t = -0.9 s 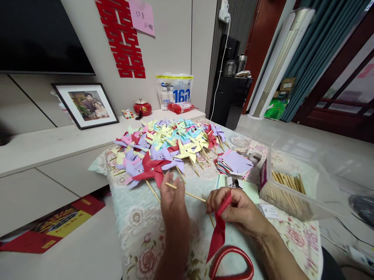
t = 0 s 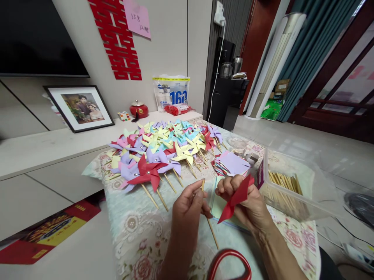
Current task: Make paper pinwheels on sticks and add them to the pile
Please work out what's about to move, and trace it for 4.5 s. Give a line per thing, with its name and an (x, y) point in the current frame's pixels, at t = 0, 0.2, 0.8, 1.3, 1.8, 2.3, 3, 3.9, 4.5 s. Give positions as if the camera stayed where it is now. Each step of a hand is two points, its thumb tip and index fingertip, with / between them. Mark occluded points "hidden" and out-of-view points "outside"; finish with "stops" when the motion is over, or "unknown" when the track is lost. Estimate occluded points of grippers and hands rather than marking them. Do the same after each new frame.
red paper pinwheel: (235, 199) (222, 203) (220, 204) (220, 204) (219, 204) (219, 203) (220, 204) (222, 202) (224, 204)
wooden stick: (202, 196) (202, 203) (209, 192) (212, 194) (212, 195) (213, 195) (202, 207) (203, 208) (206, 210)
left hand: (202, 189)/(203, 181) (207, 190)/(207, 185) (213, 194)/(208, 194) (212, 195)/(213, 195) (210, 197)/(213, 196) (211, 198)/(214, 196) (211, 199)/(216, 196) (211, 202)/(215, 199) (212, 204)/(217, 201)
right hand: (237, 195)/(238, 193) (227, 198)/(227, 198) (218, 198)/(215, 201) (219, 196)/(214, 201) (219, 196)/(215, 201) (219, 197)/(216, 201) (220, 196)/(216, 201) (220, 196)/(214, 189) (224, 196)/(217, 195)

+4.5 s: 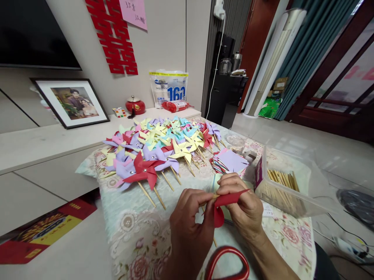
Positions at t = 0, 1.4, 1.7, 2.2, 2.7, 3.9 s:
red paper pinwheel: (223, 202) (211, 190) (203, 181) (194, 182) (188, 170) (207, 146)
wooden stick: (205, 208) hidden (201, 227) (201, 211) (194, 199) (213, 173)
left hand: (211, 202)/(217, 200) (210, 196)/(212, 190) (208, 193)/(202, 192) (201, 190)/(194, 180) (197, 190)/(185, 183) (192, 193)/(189, 186)
right hand: (224, 195)/(216, 194) (222, 190)/(219, 177) (231, 178)/(222, 169) (213, 183)/(207, 184) (194, 217)/(200, 221) (211, 183)/(217, 188)

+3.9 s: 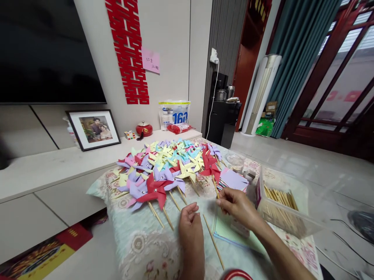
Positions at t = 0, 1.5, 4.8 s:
red paper pinwheel: (210, 166) (166, 182) hidden
wooden stick: (217, 191) (177, 201) hidden
left hand: (198, 212)/(195, 205) (208, 225)/(220, 223) (202, 213)/(204, 212)
right hand: (216, 201)/(221, 206) (175, 211)/(184, 211) (222, 142)/(224, 142)

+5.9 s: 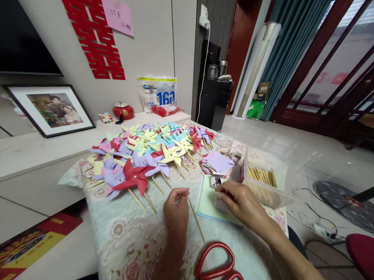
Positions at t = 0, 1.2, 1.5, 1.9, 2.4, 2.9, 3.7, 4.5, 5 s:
purple paper square with slits: (219, 163) (213, 158) (213, 157) (213, 156) (213, 155) (214, 155) (215, 153) (189, 184) (191, 186)
left hand: (185, 194)/(186, 191) (186, 195)/(189, 191) (187, 195)/(190, 192) (187, 196)/(189, 192) (187, 196)/(190, 192) (187, 197)/(190, 193) (186, 196)/(189, 192) (187, 185)/(185, 178) (192, 187)/(190, 181)
right hand: (220, 192)/(217, 196) (211, 167)/(216, 166) (213, 166)/(215, 166) (215, 164)/(216, 166) (217, 160)/(217, 163) (217, 160)/(220, 163) (220, 151)/(222, 155) (198, 172)/(200, 176) (193, 184)/(191, 178)

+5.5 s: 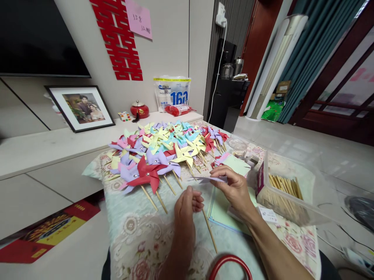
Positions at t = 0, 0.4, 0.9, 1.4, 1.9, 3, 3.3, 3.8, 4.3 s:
purple paper square with slits: (207, 180) (199, 191) (188, 223) (176, 241) (175, 241) (174, 241) (175, 238) (174, 239) (173, 244)
left hand: (191, 185)/(199, 195) (181, 181)/(195, 175) (184, 224)/(176, 203) (156, 275)/(167, 248) (168, 269)/(177, 251) (156, 258)/(159, 243) (170, 268)/(178, 250) (174, 276)/(180, 253) outside/(173, 267)
right hand: (211, 179)/(211, 179) (208, 186)/(202, 193) (211, 191)/(195, 186) (200, 224)/(177, 234) (199, 222)/(177, 230) (187, 234)/(178, 219) (188, 235)/(179, 221) (183, 246)/(174, 224) (188, 241)/(174, 220)

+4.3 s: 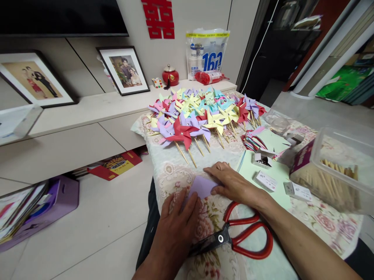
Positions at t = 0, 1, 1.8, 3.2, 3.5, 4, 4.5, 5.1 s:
purple paper square with slits: (201, 188) (203, 188) (201, 184) (201, 183) (205, 183) (211, 191) (211, 195) (209, 193)
left hand: (192, 214)/(201, 202) (190, 214)/(201, 203) (208, 206)/(204, 187) (201, 189)/(199, 194) (207, 194)/(204, 195) (204, 192)/(198, 181) (211, 197)/(205, 185) (206, 188)/(205, 194)
right hand: (213, 190)/(202, 173) (213, 192)/(202, 171) (212, 191)/(203, 168) (211, 184)/(203, 170) (210, 193)/(201, 171) (209, 192)/(200, 172) (211, 185)/(202, 166) (207, 189)/(204, 184)

